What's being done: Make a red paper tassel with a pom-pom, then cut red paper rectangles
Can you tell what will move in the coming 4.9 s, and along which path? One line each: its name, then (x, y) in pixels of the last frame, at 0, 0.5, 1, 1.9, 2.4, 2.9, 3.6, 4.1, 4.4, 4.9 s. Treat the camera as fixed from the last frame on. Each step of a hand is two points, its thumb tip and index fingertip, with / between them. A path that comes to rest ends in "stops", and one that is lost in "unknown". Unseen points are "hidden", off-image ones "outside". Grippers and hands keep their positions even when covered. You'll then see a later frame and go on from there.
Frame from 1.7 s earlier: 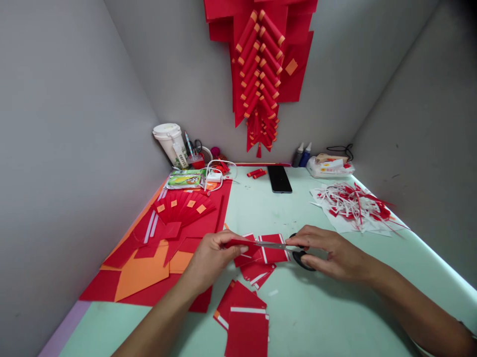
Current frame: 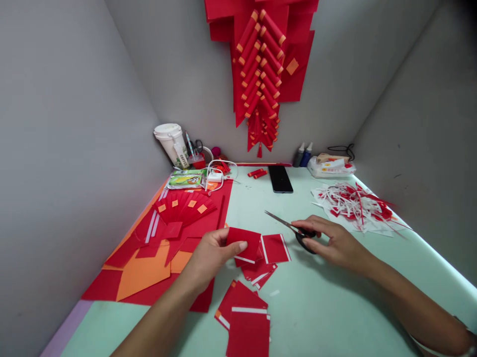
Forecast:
black-handled scissors: (295, 230) (298, 225) (297, 225) (294, 231) (292, 231) (288, 242) (284, 252) stops
red paper rectangle with white tape: (243, 245) (239, 249) (239, 323) (241, 315) stops
red paper rectangle with white tape: (250, 252) (250, 252) (250, 252) (248, 258) (248, 247) (253, 247) (261, 255) stops
left hand: (249, 243)/(248, 243) (238, 231)/(242, 241) (259, 289)/(259, 292) (248, 260)/(240, 248) (248, 242)/(246, 243) (249, 243)/(248, 239) (254, 248)/(256, 248) stops
right hand: (306, 240)/(290, 226) (303, 234)/(293, 221) (302, 235)/(292, 222) (302, 240)/(289, 227) (301, 240)/(288, 227) (302, 254)/(282, 236) (299, 262)/(277, 243) (299, 262)/(278, 243) (299, 263)/(280, 249) (299, 262)/(279, 249)

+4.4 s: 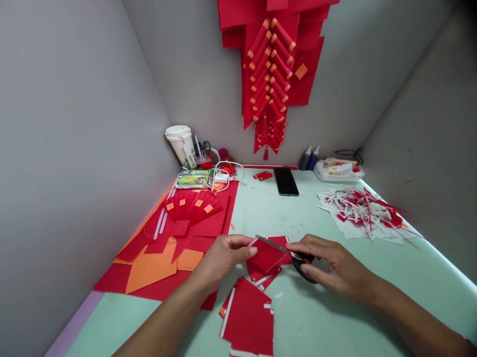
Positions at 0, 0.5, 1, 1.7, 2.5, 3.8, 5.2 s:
black-handled scissors: (289, 253) (290, 253) (292, 250) (290, 254) (295, 238) (291, 233) (288, 244)
red paper rectangle with white tape: (266, 255) (266, 255) (267, 255) (267, 258) (265, 252) (256, 237) (249, 325)
left hand: (260, 249)/(262, 248) (260, 250)/(262, 249) (259, 249)/(261, 249) (262, 252)/(263, 251) (259, 247)/(259, 243) (259, 247)/(254, 247) (255, 254)/(247, 252)
right hand: (304, 265)/(285, 250) (304, 264)/(285, 250) (306, 263)/(284, 244) (304, 266)/(284, 248) (303, 249)/(289, 233) (302, 243)/(287, 233) (295, 251)/(284, 241)

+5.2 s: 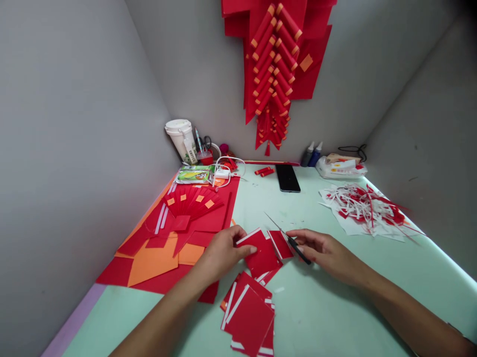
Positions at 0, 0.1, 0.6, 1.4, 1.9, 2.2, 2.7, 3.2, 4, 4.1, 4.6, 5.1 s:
black-handled scissors: (289, 239) (288, 241) (288, 236) (290, 233) (284, 246) (280, 250) (279, 251) (283, 237) (287, 237) (286, 243) (290, 248) (289, 251)
red paper rectangle with white tape: (255, 248) (254, 245) (262, 248) (268, 250) (241, 227) (233, 224) (234, 226) (260, 253) (289, 274) (286, 281) (260, 248) (260, 248)
left hand: (256, 249)/(248, 247) (255, 243)/(251, 247) (262, 247)/(255, 247) (276, 251)/(273, 250) (249, 224)/(249, 224) (242, 221)/(242, 225) (243, 224)/(240, 226) (265, 257)/(273, 252) (281, 273)/(284, 255) (283, 268)/(279, 257) (255, 232)/(254, 234) (256, 234)/(257, 234)
right hand: (296, 247)/(284, 236) (295, 249)/(283, 238) (295, 245)/(282, 233) (289, 254)/(283, 226) (289, 263)/(277, 240) (286, 266)/(274, 246) (285, 256)/(272, 250) (295, 253)/(279, 234) (291, 259)/(282, 230) (291, 266)/(280, 234) (302, 262)/(282, 241) (301, 264)/(281, 243)

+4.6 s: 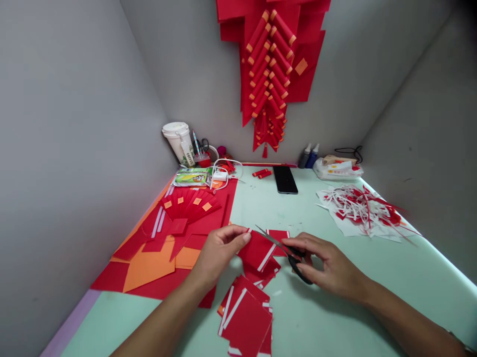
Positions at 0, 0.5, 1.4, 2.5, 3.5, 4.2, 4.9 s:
black-handled scissors: (288, 251) (286, 254) (288, 255) (293, 232) (290, 236) (287, 240) (287, 241)
red paper rectangle with white tape: (257, 252) (257, 251) (261, 254) (252, 254) (245, 327) stops
red paper rectangle with white tape: hidden hidden hidden hidden (262, 264) (243, 247) (238, 225)
left hand: (252, 235)/(252, 237) (253, 237)/(254, 237) (259, 243)/(260, 246) (253, 235)/(252, 234) (256, 265)/(248, 251) (249, 236)/(252, 244) (239, 223)/(238, 226)
right hand: (300, 265)/(280, 245) (299, 267)/(279, 246) (296, 268)/(278, 248) (300, 243)/(288, 229) (298, 242)/(287, 231) (295, 245)/(283, 236) (295, 251)/(282, 237)

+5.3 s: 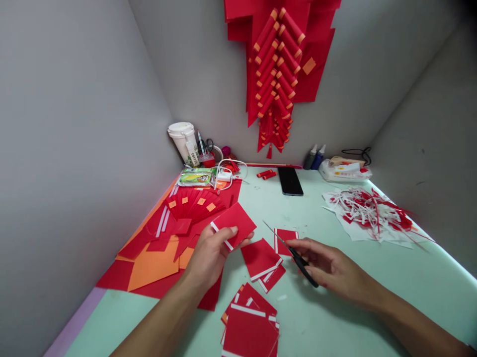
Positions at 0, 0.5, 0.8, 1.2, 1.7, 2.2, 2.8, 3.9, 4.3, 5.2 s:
black-handled scissors: (291, 251) (291, 253) (291, 255) (292, 253) (292, 252) (292, 253) (292, 252) (292, 252) (292, 252) (300, 232)
red paper rectangle with white tape: (234, 225) (238, 230) (240, 231) (239, 229) (246, 233) (248, 235) (248, 235) (249, 235) (249, 235) (251, 336)
left hand: (239, 228)/(235, 231) (246, 233)/(243, 225) (249, 236)/(244, 234) (249, 233)/(238, 245) (253, 237)/(249, 242) (257, 239)/(253, 246) (257, 239)/(249, 248) (258, 238)/(255, 243) (258, 239)/(252, 248) (265, 275)/(264, 282)
right hand: (302, 268)/(284, 244) (300, 268)/(283, 246) (300, 269)/(283, 248) (303, 270)/(283, 246) (302, 268)/(283, 244) (303, 269)/(284, 245) (303, 270)/(284, 246) (303, 269)/(284, 245) (301, 265)/(285, 245) (306, 243)/(296, 227)

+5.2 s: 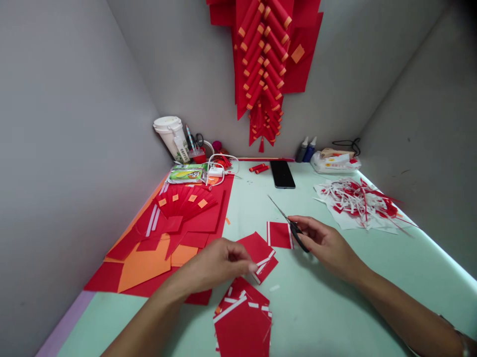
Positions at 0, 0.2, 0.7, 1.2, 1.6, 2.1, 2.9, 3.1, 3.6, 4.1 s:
black-handled scissors: (291, 224) (284, 232) (283, 231) (284, 231) (285, 237) (283, 244) (286, 242) (287, 243) (286, 250) (287, 249)
red paper rectangle with white tape: (256, 249) (256, 249) (255, 251) (256, 254) (253, 253) (262, 266) (249, 250) (245, 248) (244, 250) (240, 245)
left hand: (256, 269)/(256, 276) (251, 241)/(249, 247) (251, 258)/(243, 243) (255, 249)/(246, 249) (255, 243)/(252, 248) (264, 253)/(257, 263) (254, 236)/(246, 236) (251, 236)/(244, 235) (249, 232)/(247, 238) (246, 229)/(241, 239)
right hand: (297, 235)/(288, 220) (293, 247)/(281, 227) (292, 247)/(281, 226) (292, 246)/(280, 227) (292, 250)/(278, 232) (290, 256)/(275, 237) (293, 254)/(278, 237) (294, 253)/(279, 238) (293, 260)/(277, 246) (295, 260)/(279, 245)

